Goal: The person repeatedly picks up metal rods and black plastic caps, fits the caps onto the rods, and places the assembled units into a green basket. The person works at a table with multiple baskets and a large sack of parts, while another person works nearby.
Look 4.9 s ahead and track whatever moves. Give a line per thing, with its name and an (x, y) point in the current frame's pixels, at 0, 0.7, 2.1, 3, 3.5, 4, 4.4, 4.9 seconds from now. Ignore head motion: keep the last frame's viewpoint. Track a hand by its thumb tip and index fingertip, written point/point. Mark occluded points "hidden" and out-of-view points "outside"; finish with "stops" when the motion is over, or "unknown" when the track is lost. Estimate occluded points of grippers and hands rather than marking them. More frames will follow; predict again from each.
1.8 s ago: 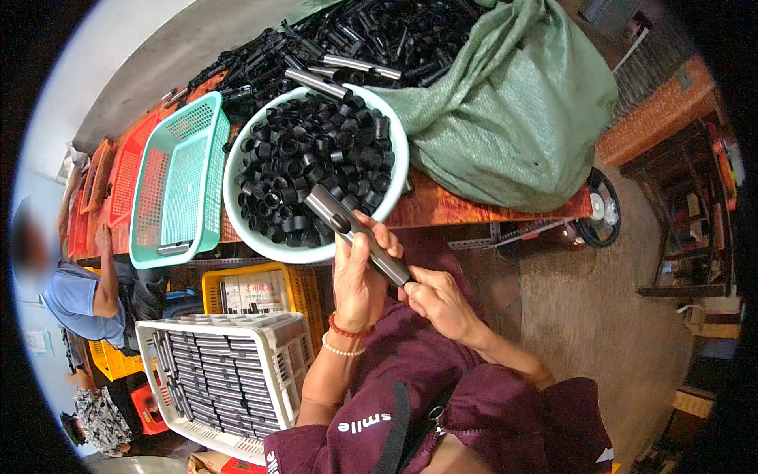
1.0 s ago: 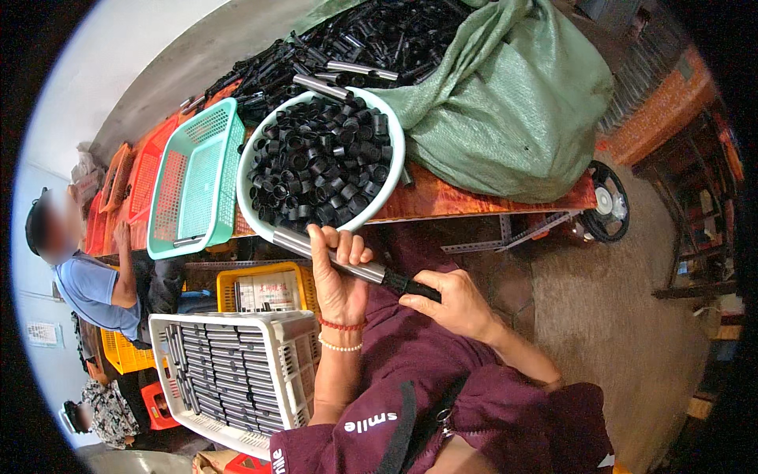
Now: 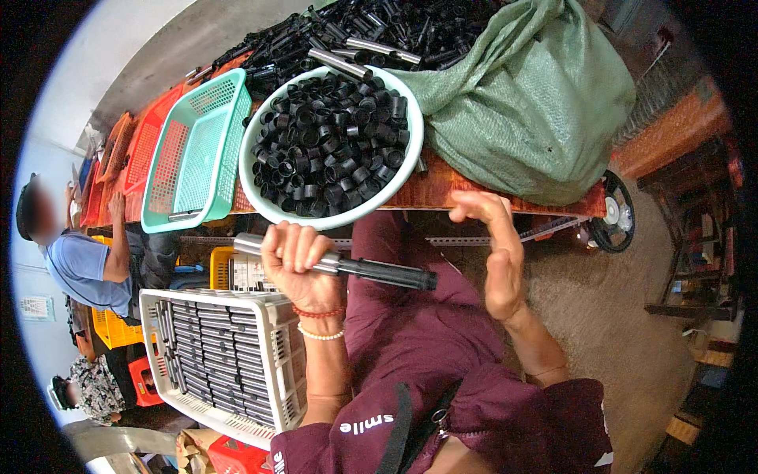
silver metal tube: (287, 252) (323, 194) (330, 176) (331, 174) (336, 182) (282, 182) (347, 183) (311, 196)
long black plastic insert: (386, 274) (410, 213) (399, 200) (394, 205) (396, 211) (334, 198) (406, 210) (364, 218)
left hand: (287, 224)/(295, 253) (308, 165)/(311, 197) (321, 150)/(324, 177) (319, 148)/(323, 178) (321, 157)/(325, 186) (268, 157)/(276, 185) (339, 157)/(340, 186) (334, 178)/(330, 206)
right hand: (468, 261)/(444, 203) (484, 191)/(438, 121) (393, 226)/(409, 195) (388, 231)/(407, 202) (380, 228)/(405, 215) (522, 197)/(533, 125) (485, 160)/(479, 118) (408, 107)/(398, 99)

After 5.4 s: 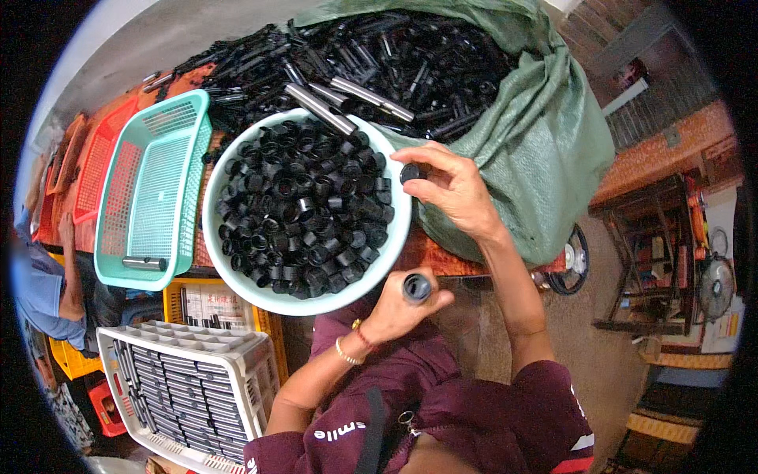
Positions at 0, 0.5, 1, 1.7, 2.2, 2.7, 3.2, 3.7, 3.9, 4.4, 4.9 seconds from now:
silver metal tube: (416, 288) (431, 261) (430, 260) (431, 261) (440, 267) hidden hidden hidden hidden (467, 304) (142, 279)
black plastic cap: (411, 174) (466, 249) (445, 258) (446, 260) (454, 270) hidden hidden hidden hidden (498, 289) (142, 245)
left hand: (449, 296)/(427, 299) (448, 256)/(433, 258) (450, 260)/(447, 249) (452, 262)/(444, 253) (455, 267)/(459, 256) (468, 282)/(473, 263) (478, 271)/(482, 252) (479, 274)/(481, 249) (477, 272)/(473, 261) (467, 319)/(456, 302) (186, 282)/(163, 248)
right hand: (407, 194)/(402, 164) (466, 262)/(477, 240) (444, 271)/(454, 254) (454, 271)/(443, 246) (452, 287)/(442, 251) (413, 266)/(417, 249) (428, 256)/(429, 247) (425, 276)/(422, 251) (423, 263)/(425, 244) (522, 210)/(477, 203) (480, 241)/(466, 238)

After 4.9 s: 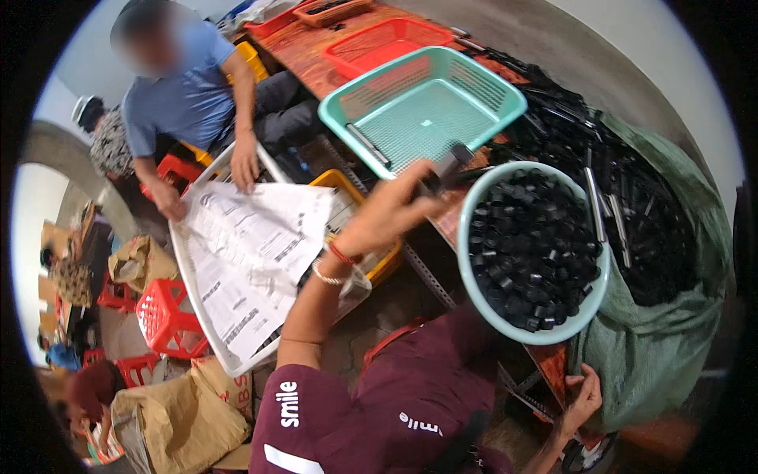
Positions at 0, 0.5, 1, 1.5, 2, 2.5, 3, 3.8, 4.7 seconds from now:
silver metal tube: (441, 173) (372, 126) (388, 144) stops
black plastic cap: (459, 154) (391, 140) (406, 162) stops
silver metal tube: (619, 230) (619, 230) (619, 230) (618, 225) (611, 245) (515, 318) (495, 308) (517, 260) (532, 299)
long black plastic insert: hidden hidden hidden hidden hidden hidden hidden (567, 305) (599, 364)
left hand: (438, 208)/(437, 166) (369, 126)/(380, 126) (396, 131)/(415, 125) (488, 288)/(504, 286) (506, 269)/(517, 255) (514, 323)/(515, 338) (497, 310)/(503, 320) (530, 256)/(539, 254) (548, 315)/(549, 309)
right hand: (591, 375)/(584, 365) (567, 389)/(563, 384) (583, 381)/(580, 376) (619, 247)/(627, 235) (623, 281)/(629, 265) (596, 267)/(599, 239) (658, 214)/(660, 216) (584, 345)/(591, 325) (613, 366)/(603, 336)

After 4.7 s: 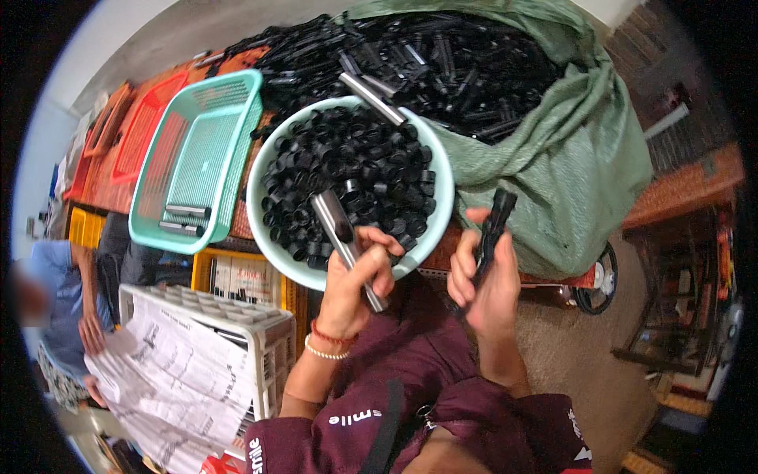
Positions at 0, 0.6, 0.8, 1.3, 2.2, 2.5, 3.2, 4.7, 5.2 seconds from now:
silver metal tube: (349, 250) (361, 235) (388, 243) (433, 241) (448, 250) (404, 230) (341, 242) (357, 237) (357, 238)
long black plastic insert: (488, 246) (411, 305) (432, 330) (452, 334) (465, 315) (454, 302) (420, 287) stops
left hand: (380, 249)/(383, 239) (350, 214)/(374, 238) (392, 227)/(402, 256) (443, 233)/(448, 243) (465, 244)/(457, 263) (378, 217)/(418, 238) (342, 208)/(339, 244) (355, 203)/(349, 238) (358, 205)/(350, 240)
right hand: (508, 235)/(470, 215) (413, 311)/(402, 307) (418, 308)/(416, 311) (441, 309)/(439, 311) (454, 310)/(447, 303) (445, 311)/(441, 292) (424, 298)/(440, 277) (459, 284)/(452, 247) (394, 299)/(418, 273)

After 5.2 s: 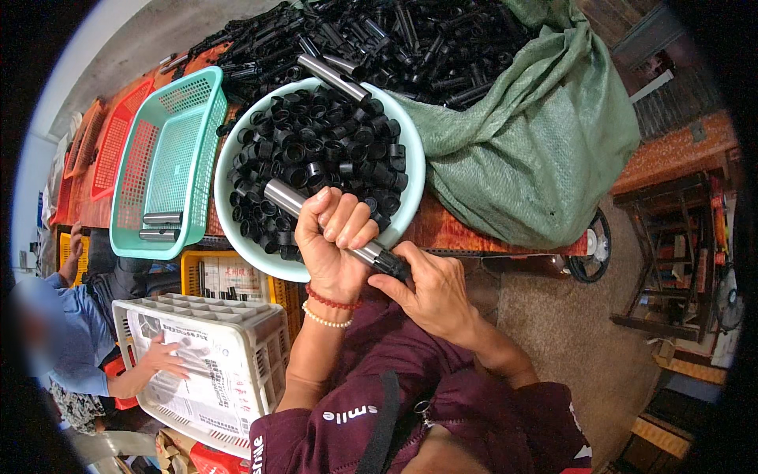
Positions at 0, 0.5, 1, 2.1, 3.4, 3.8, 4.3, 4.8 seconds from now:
silver metal tube: (323, 223) (320, 225) (322, 231) (219, 270) (453, 224) stops
long black plastic insert: (393, 265) (390, 264) (384, 269) (276, 287) hidden hidden hidden hidden
black plastic cap: hidden hidden hidden (413, 176) (502, 200) (463, 220) stops
left hand: (321, 188)/(317, 225) (321, 190)/(317, 227) (317, 197)/(315, 233) (212, 246)/(220, 274) (469, 218)/(455, 223) (469, 225)/(465, 211) (470, 228)/(468, 214) (472, 233)/(466, 215)
right hand: (371, 284)/(394, 253) (370, 281)/(395, 253) (492, 279)/(480, 212) (415, 182)/(412, 164) (505, 211)/(503, 183) (469, 235)/(462, 211) (467, 241)/(455, 208) (467, 238)/(464, 215)

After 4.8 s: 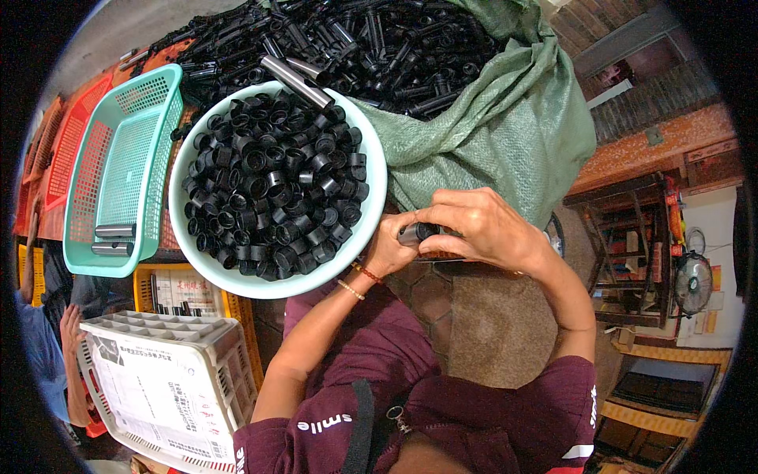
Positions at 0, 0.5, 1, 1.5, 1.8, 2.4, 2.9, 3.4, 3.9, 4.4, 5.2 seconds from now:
silver metal tube: (409, 235) (410, 238) hidden hidden hidden hidden (427, 296) (76, 247) (116, 214) (93, 231) (93, 231)
black plastic cap: (426, 231) (427, 234) hidden hidden hidden hidden (462, 285) (53, 215) (87, 206) (129, 199) (129, 199)
left hand: (432, 241)/(425, 223) (432, 246)/(417, 237) (434, 263)/(431, 228) (439, 255)/(439, 240) (440, 257)/(437, 237) (445, 253)/(446, 237) (431, 296)/(422, 289) (77, 226)/(83, 221) (108, 194)/(102, 200) (190, 375)/(194, 358) (292, 334)/(286, 334)
right hand: (432, 247)/(429, 225) (414, 241)/(435, 219) (389, 238)/(393, 231) (399, 236)/(398, 225) (390, 230)/(403, 232) (398, 238)/(400, 232) (480, 206)/(444, 201) (411, 278)/(408, 261) (400, 299)/(399, 285) (272, 341)/(256, 329) (318, 342)/(318, 347)

